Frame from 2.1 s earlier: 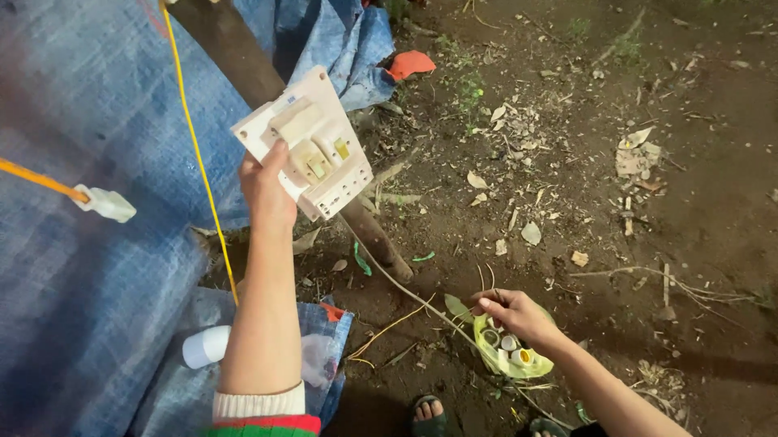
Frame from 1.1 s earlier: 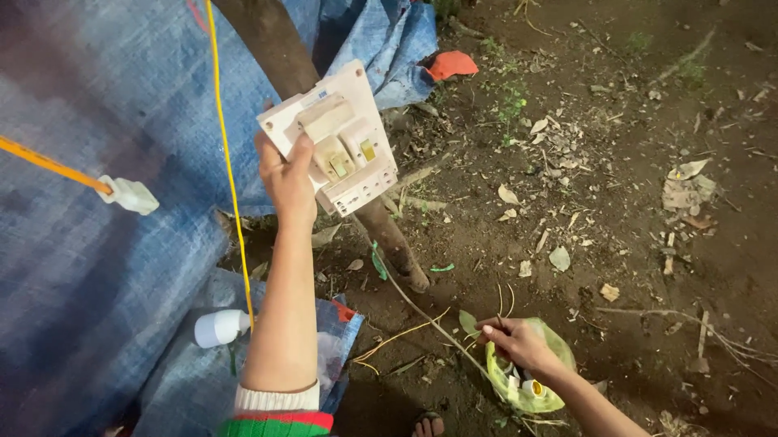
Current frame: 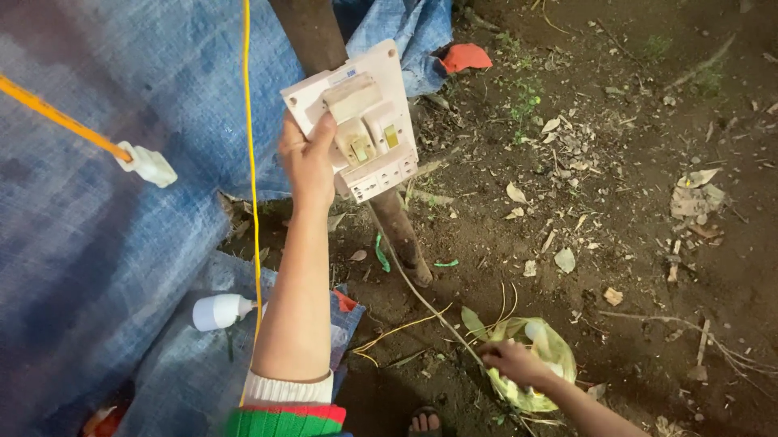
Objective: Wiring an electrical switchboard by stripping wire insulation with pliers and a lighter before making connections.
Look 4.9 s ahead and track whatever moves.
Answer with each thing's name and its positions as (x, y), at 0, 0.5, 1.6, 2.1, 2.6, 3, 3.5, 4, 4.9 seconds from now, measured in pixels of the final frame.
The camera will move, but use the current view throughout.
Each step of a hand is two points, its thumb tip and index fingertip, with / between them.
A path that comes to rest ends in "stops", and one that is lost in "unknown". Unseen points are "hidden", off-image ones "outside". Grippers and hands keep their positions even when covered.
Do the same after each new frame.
white electrical switchboard: (355, 121) (358, 126) hidden hidden (372, 144) (363, 123) (362, 124) (364, 124) (371, 131)
short yellow twisted wire: (399, 328) (399, 328) (399, 328) (397, 333) (428, 301) (506, 247) (443, 102) (387, 102) (295, 102)
right hand: (487, 360)/(479, 356) (469, 339)/(462, 328) (448, 327)/(441, 309) (455, 334)/(437, 329) (469, 296)/(464, 299) (559, 248)/(553, 245) (459, 136)/(471, 114) (378, 106)/(390, 88) (388, 109)/(396, 92)

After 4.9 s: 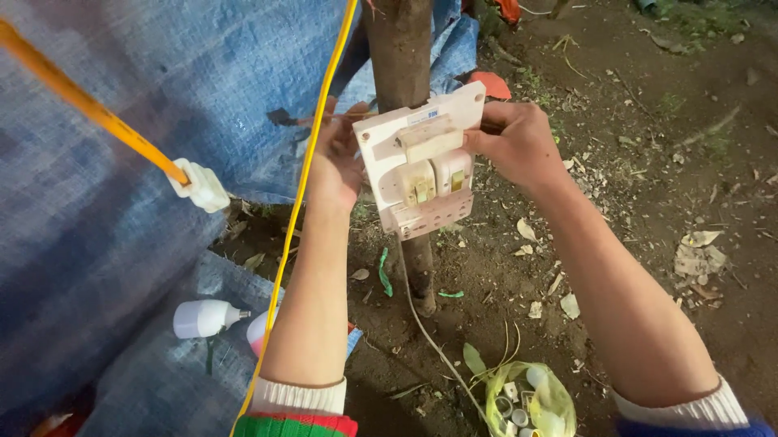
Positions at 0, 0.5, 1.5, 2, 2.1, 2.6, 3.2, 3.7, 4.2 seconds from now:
white electrical switchboard: (424, 158) (421, 161) (415, 165) (414, 159) (413, 158) (413, 162) (418, 166) (419, 164) (422, 229)
short yellow twisted wire: (346, 115) (306, 155) (375, 171) (376, 170) (375, 171) (374, 171) (382, 174) (411, 177) (473, 172)
left hand: (334, 120)/(333, 102) (331, 156)/(344, 164) (401, 173)/(406, 175) (407, 168)/(406, 165) (423, 170)/(416, 157) (419, 167)/(413, 158) (432, 180)/(416, 163) (419, 182)/(384, 211) (466, 160)/(491, 135)
right hand: (448, 138)/(458, 120) (459, 139)/(464, 125) (471, 159)/(478, 137) (432, 202)/(463, 159) (429, 202)/(463, 153) (448, 186)/(469, 160) (464, 165)/(450, 182) (479, 165)/(464, 168) (469, 175)/(457, 184)

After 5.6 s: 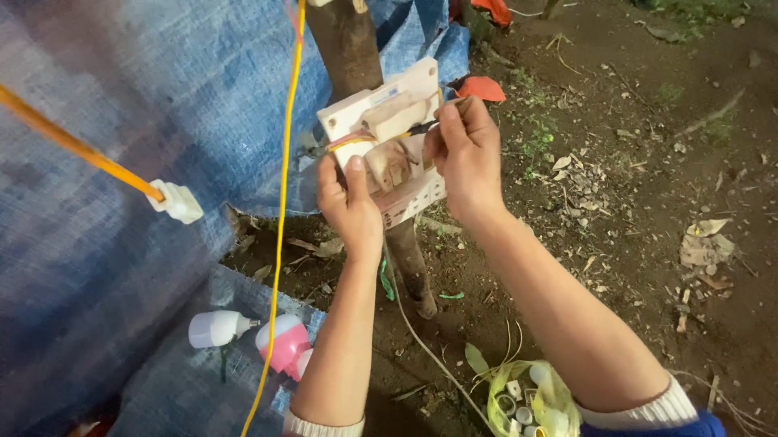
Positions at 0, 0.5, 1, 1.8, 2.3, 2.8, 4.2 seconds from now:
white electrical switchboard: (389, 143) (392, 131) (389, 131) (369, 131) (389, 182) (403, 180) (406, 177)
short yellow twisted wire: (391, 138) (394, 128) (391, 130) (432, 98) (435, 100) hidden (452, 129)
left hand: (352, 158)/(345, 147) (355, 149)/(349, 143) (357, 153)/(338, 150) (400, 135)/(429, 114) (409, 133)/(439, 70) (410, 128)/(438, 110) (414, 126)/(465, 31)
right hand: (450, 105)/(437, 114) (452, 98)/(441, 111) (450, 100)/(438, 115) (448, 118)/(432, 123) (436, 118)/(430, 121) (439, 123)/(436, 126) (433, 93)/(428, 91)

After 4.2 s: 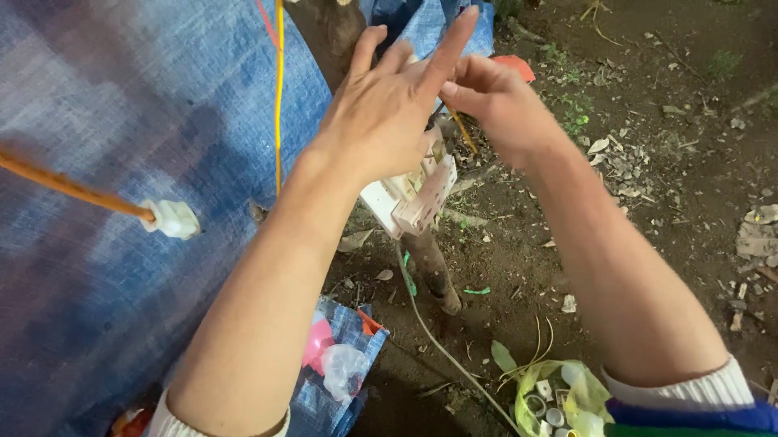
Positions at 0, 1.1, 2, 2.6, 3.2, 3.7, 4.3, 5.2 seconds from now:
white electrical switchboard: (413, 182) (388, 155) (395, 149) (401, 152) (404, 153) (399, 153) (400, 154) (398, 162)
short yellow twisted wire: (462, 129) (361, 167) (385, 156) (394, 181) (410, 206) (416, 200) (422, 200) (412, 203)
left hand: (421, 127)/(470, 20) (478, 206)/(480, 222) (402, 192)/(340, 179) (394, 192)/(366, 209) (389, 213)/(387, 212) (396, 210)/(392, 217) (402, 211)/(393, 211) (403, 213)/(384, 213)
right hand: (440, 89)/(435, 87) (432, 84)/(444, 101) (443, 109)/(446, 95) (452, 205)/(453, 156) (423, 187)/(446, 156) (443, 205)/(442, 161) (456, 173)/(451, 151) (458, 176)/(453, 149)

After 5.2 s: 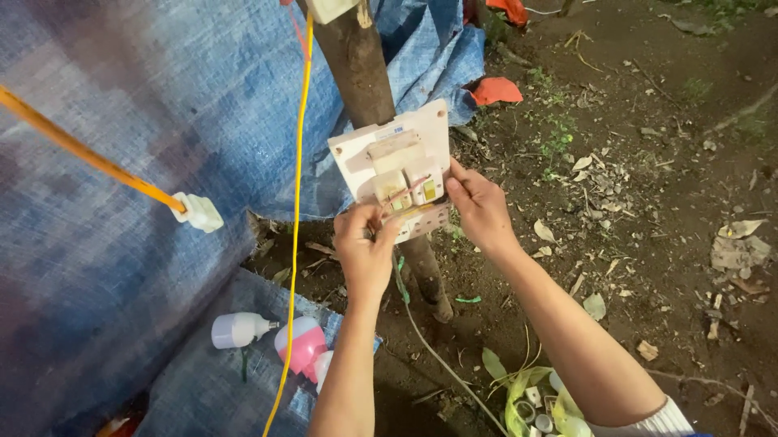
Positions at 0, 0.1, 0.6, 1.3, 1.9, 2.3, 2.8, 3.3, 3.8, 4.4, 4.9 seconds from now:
white electrical switchboard: (397, 170) (397, 169) (391, 172) (404, 175) (385, 147) (391, 143) stops
short yellow twisted wire: (410, 209) (410, 212) (401, 214) (409, 219) (364, 202) (377, 201) stops
left hand: (401, 218)/(383, 218) (381, 209)/(380, 213) (355, 208)/(353, 208) (415, 221)/(354, 196) (390, 191)/(334, 157) (412, 195)/(339, 150) (406, 189)/(337, 152) (404, 189)/(339, 157) (402, 188)/(335, 156) (407, 185)/(336, 153) (414, 195)/(319, 162)
right hand: (453, 184)/(449, 159) (453, 180)/(446, 157) (463, 180)/(451, 167) (468, 169)/(457, 164) (456, 146)/(452, 164) (466, 131)/(463, 158) (463, 129)/(459, 149) (454, 151)/(456, 159) (464, 158)/(462, 159) (452, 144)/(463, 158) (450, 156)/(463, 160)

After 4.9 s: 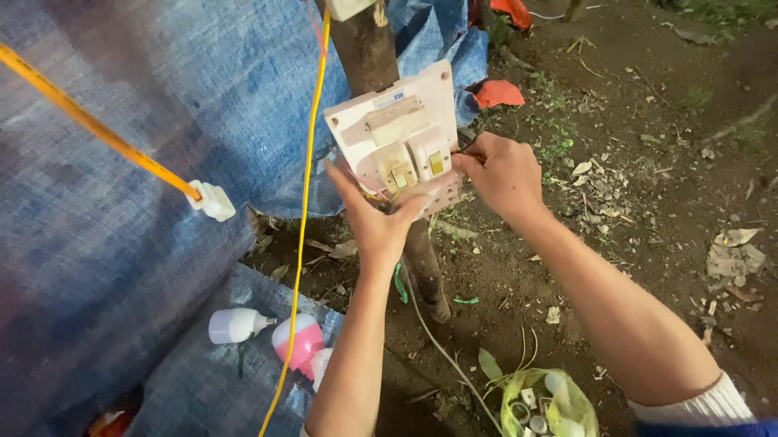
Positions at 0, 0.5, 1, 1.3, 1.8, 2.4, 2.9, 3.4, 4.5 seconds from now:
white electrical switchboard: (397, 141) (398, 140) (393, 136) (393, 136) (390, 133) (392, 131) (389, 130) (392, 130) (375, 128)
short yellow twisted wire: (382, 198) (381, 197) (451, 161) (446, 160) (452, 157) (461, 162) (452, 156) (460, 162) (353, 187)
left hand: (421, 195)/(327, 160) (424, 206)/(363, 165) (443, 201)/(458, 189) (464, 196)/(456, 195) (459, 187)/(456, 186) (468, 186)/(471, 175) (469, 183)/(468, 176) (470, 189)/(466, 184) (458, 124)/(459, 125)
right hand: (456, 157)/(469, 161) (450, 158)/(466, 162) (445, 167)/(461, 167) (444, 157)/(456, 161) (466, 156)/(459, 166) (477, 190)/(469, 199) (453, 151)/(451, 146) (464, 138)/(465, 153) (459, 163)/(473, 186)

